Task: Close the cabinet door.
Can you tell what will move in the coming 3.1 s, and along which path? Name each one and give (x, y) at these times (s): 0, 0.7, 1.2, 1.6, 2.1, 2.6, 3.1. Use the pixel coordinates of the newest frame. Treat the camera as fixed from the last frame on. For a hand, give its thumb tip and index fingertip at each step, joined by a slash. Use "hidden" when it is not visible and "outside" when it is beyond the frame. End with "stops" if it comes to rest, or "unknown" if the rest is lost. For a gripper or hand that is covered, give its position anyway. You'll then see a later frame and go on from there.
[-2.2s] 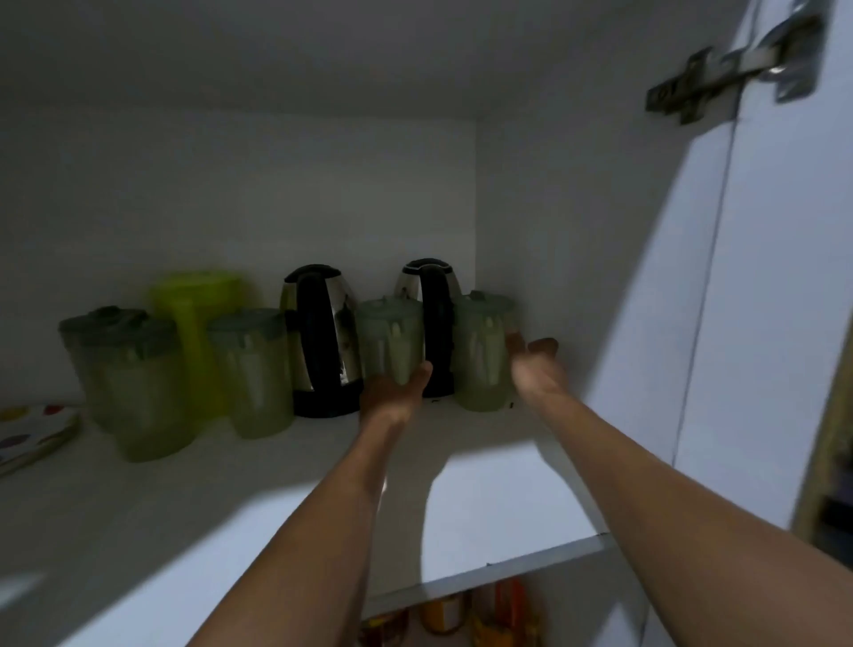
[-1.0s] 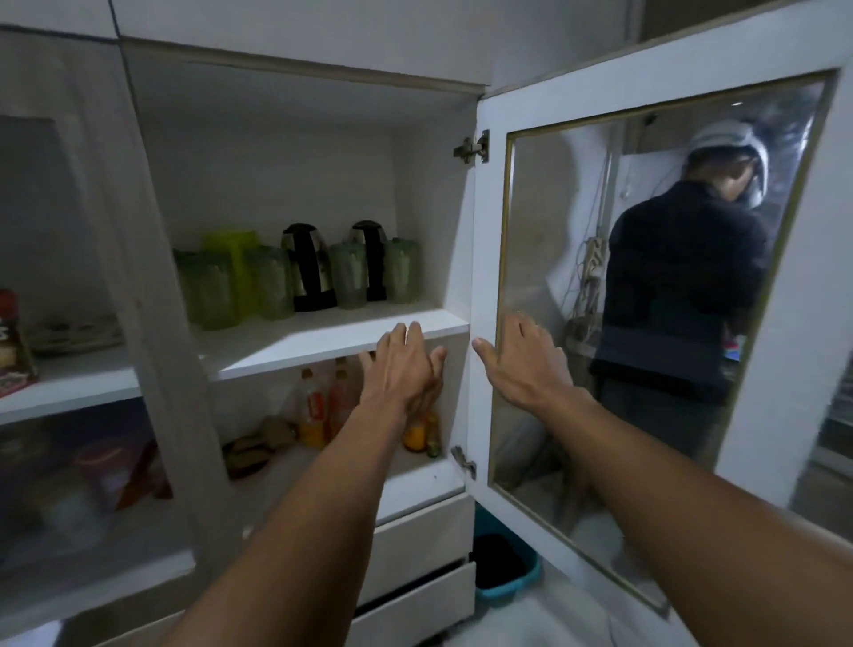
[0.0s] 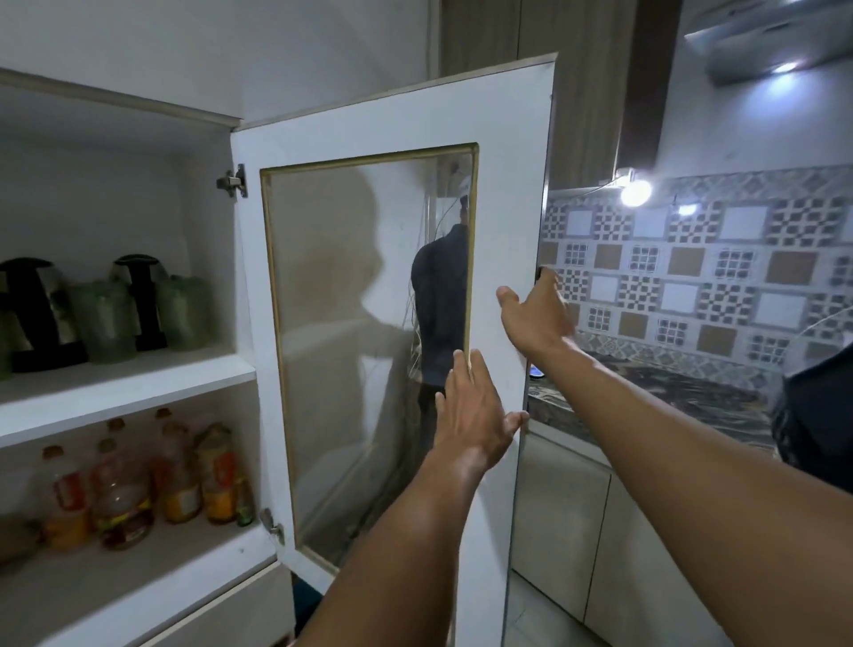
wood-framed glass cabinet door: (380, 367) (261, 400) outside outside outside outside outside
left hand: (523, 409)/(471, 346) (388, 468)/(325, 395) outside outside outside outside outside
right hand: (502, 284)/(530, 276) (323, 337)/(358, 320) outside outside outside outside outside

